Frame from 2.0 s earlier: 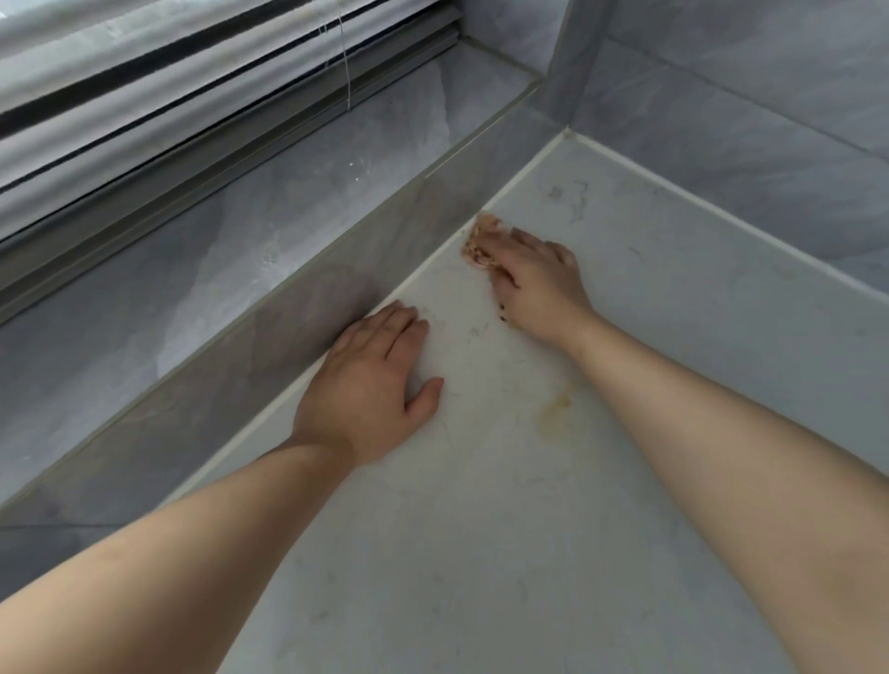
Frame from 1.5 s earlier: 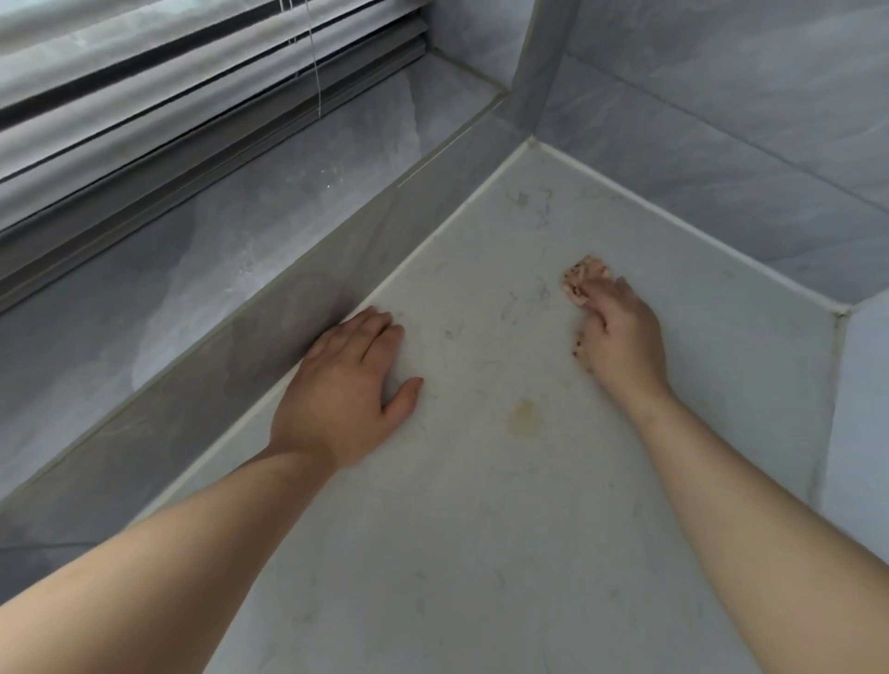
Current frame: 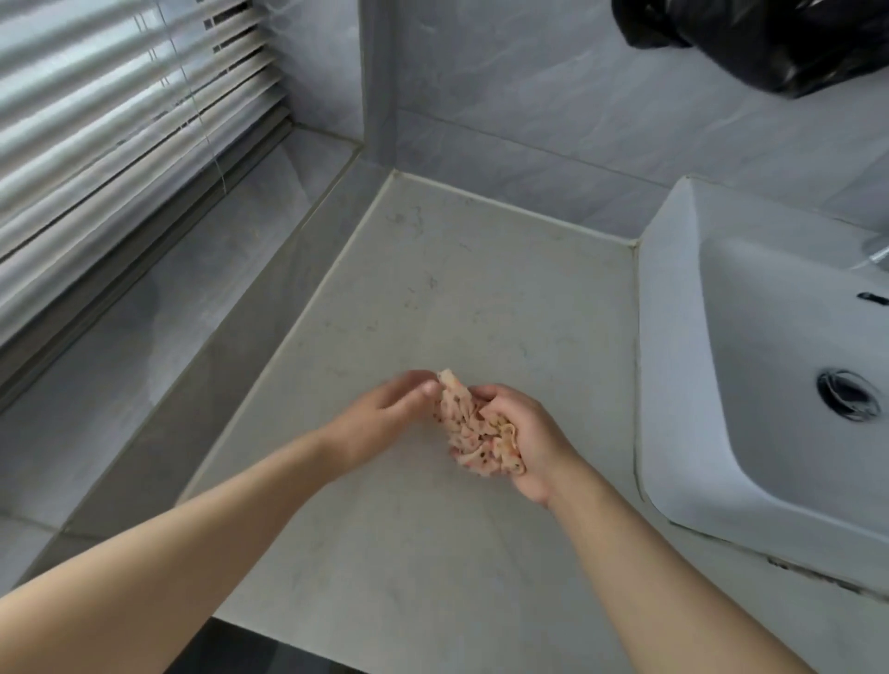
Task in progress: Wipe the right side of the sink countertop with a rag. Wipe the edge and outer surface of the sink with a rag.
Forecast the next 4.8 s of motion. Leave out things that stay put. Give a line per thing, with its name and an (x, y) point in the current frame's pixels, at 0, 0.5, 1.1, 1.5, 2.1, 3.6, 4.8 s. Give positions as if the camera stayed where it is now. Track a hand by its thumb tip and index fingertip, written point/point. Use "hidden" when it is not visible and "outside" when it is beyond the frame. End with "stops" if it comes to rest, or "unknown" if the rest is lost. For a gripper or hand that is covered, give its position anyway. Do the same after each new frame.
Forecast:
pink patterned rag: (478, 432) (462, 431) (443, 431) (458, 408) (420, 438) (729, 518) (867, 352)
left hand: (443, 392)/(445, 391) (421, 404)/(417, 409) (381, 421)/(371, 385) (332, 463)/(314, 402) (329, 463)/(316, 403) (691, 587)/(693, 455) (844, 384)/(852, 368)
right hand: (476, 408)/(455, 397) (502, 424)/(508, 419) (426, 479)/(409, 456) (428, 471)/(431, 425) (403, 523)/(419, 461) (760, 477)/(752, 505) outside/(885, 327)

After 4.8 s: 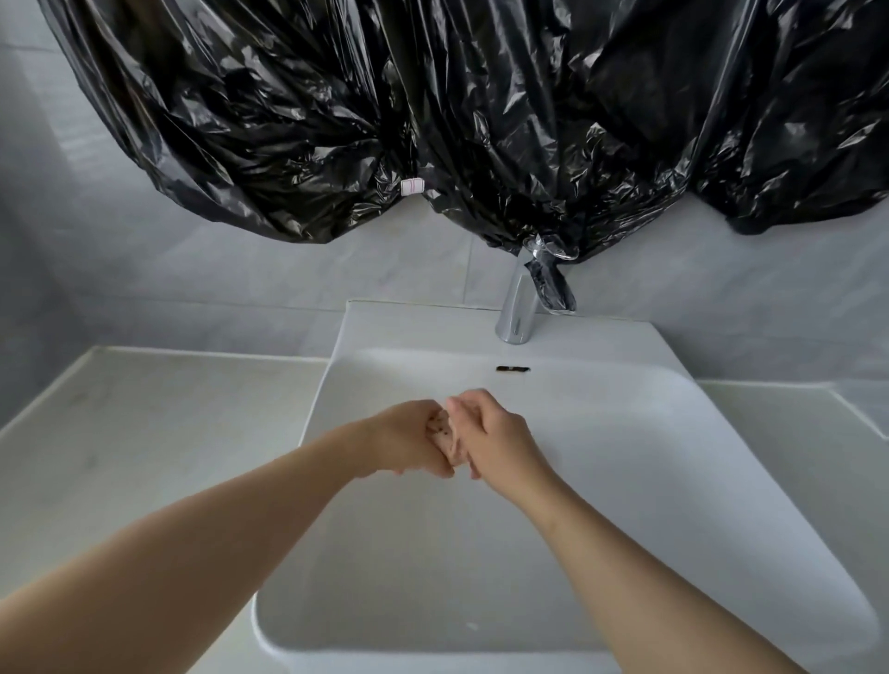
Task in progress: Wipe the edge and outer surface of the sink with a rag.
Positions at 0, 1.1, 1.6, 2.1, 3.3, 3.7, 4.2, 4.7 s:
pink patterned rag: (444, 432) (446, 405) (426, 319) (447, 306) (353, 310) (344, 332) (393, 305) (461, 310)
left hand: (443, 466)/(445, 448) (442, 417)/(442, 394) (406, 304)/(382, 289) (367, 341)/(346, 319) (367, 358)/(343, 339) stops
right hand: (451, 398)/(455, 404) (449, 401)/(459, 396) (462, 309)/(476, 288) (422, 310)/(431, 302) (377, 322)/(361, 317) (365, 330)/(350, 322) (391, 318)/(387, 306) (453, 320)/(456, 311)

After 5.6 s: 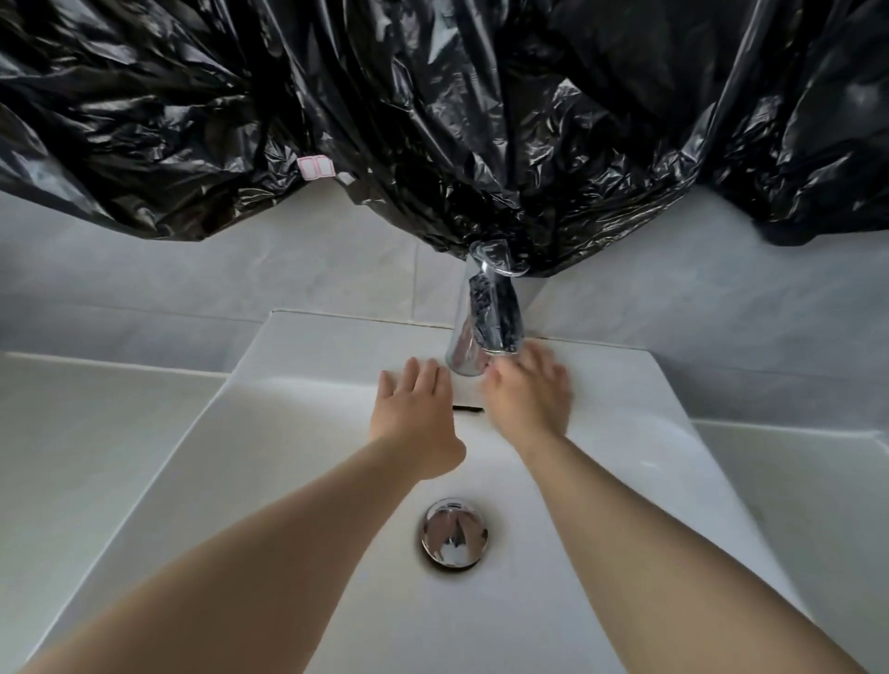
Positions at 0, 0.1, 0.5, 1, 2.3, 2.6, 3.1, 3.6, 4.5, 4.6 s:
pink patterned rag: (482, 335) (489, 336) (522, 339) (521, 358) (646, 390) (654, 357) (657, 358) (650, 346) (673, 380) (680, 395)
left hand: (455, 423)/(443, 352) (459, 427)/(444, 349) (459, 437)/(445, 349) (462, 439)/(446, 349) (493, 408)/(471, 372) (523, 417)/(514, 403) (615, 372)/(610, 347) stops
right hand: (501, 361)/(501, 352) (503, 368)/(499, 353) (506, 364)/(508, 342) (525, 382)/(516, 369) (643, 404)/(641, 380) (649, 370)/(647, 362) (649, 365)/(659, 352) (647, 354)/(648, 349) (658, 396)/(646, 381) (673, 426)/(661, 389)

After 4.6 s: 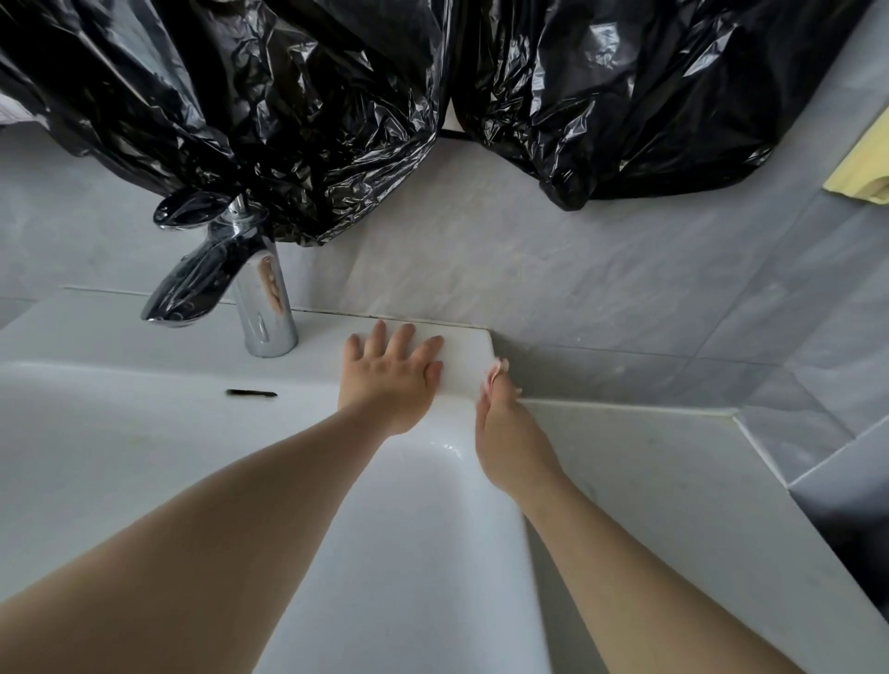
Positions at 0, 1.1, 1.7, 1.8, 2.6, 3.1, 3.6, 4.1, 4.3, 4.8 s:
pink patterned rag: (495, 372) (480, 452) (497, 480) (509, 534) (512, 592) outside outside outside outside outside
left hand: (436, 354)/(437, 327) (412, 560)/(415, 495) (416, 593)/(419, 517) (415, 615)/(418, 533) (415, 625)/(421, 544) (410, 638)/(420, 554) outside/(410, 624) outside outside outside
right hand: (482, 404)/(482, 367) (489, 449)/(481, 420) (501, 508)/(508, 504) (509, 552)/(521, 542) (522, 612)/(518, 608) outside/(518, 655) outside outside outside outside

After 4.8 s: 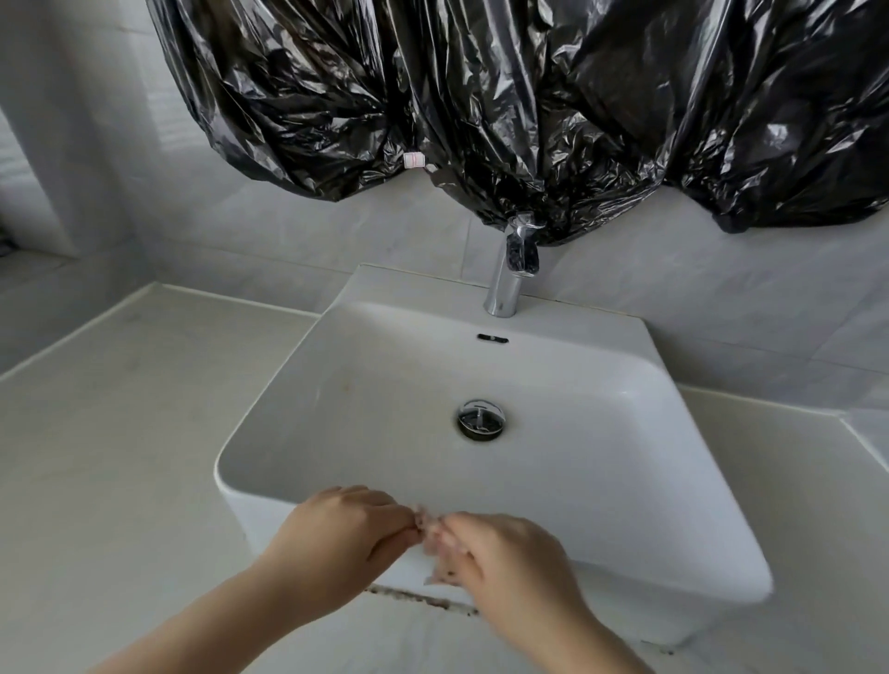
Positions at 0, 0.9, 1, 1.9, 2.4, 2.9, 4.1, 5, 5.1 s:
pink patterned rag: (436, 543) (337, 520) (273, 511) (249, 435) (283, 367) (312, 331) (331, 316) (323, 356) (331, 345)
left hand: (414, 531)/(411, 539) (252, 484)/(267, 495) (248, 488)/(259, 500) (198, 470)/(236, 438) (202, 503)/(218, 486) (233, 411)/(268, 383) (249, 416)/(259, 402) (359, 293)/(361, 302) (358, 278)/(365, 297)
right hand: (460, 552)/(471, 553) (320, 516)/(356, 513) (272, 517)/(307, 526) (234, 455)/(256, 438) (285, 375)/(295, 353) (320, 336)/(331, 317) (328, 295)/(327, 285) (387, 290)/(383, 278) (383, 290)/(381, 278)

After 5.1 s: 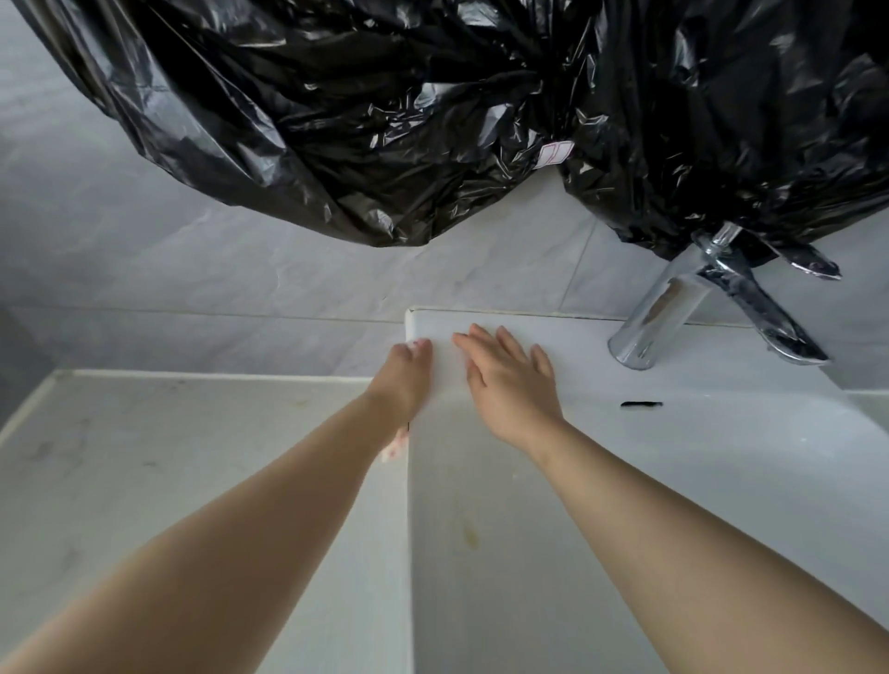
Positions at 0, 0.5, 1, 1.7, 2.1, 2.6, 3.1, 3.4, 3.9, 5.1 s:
pink patterned rag: (396, 443) (399, 445) (405, 437) (409, 446) (411, 446) (410, 493) (405, 515) (406, 573) (403, 537) outside
left hand: (420, 337)/(423, 354) (420, 354)/(455, 376) (416, 359)/(444, 390) (409, 363)/(453, 382) (415, 364)/(446, 371) (414, 389)/(461, 402) (409, 398)/(465, 415) (412, 441)/(462, 455) (400, 430)/(459, 450) (404, 569)/(457, 588)
right hand: (471, 356)/(454, 331) (449, 361)/(453, 326) (454, 362)/(456, 325) (455, 360)/(457, 325) (454, 361)/(457, 326) (454, 361)/(457, 328) (442, 388)/(449, 345) (469, 488)/(454, 451) (466, 502)/(452, 459) (470, 552)/(453, 496)

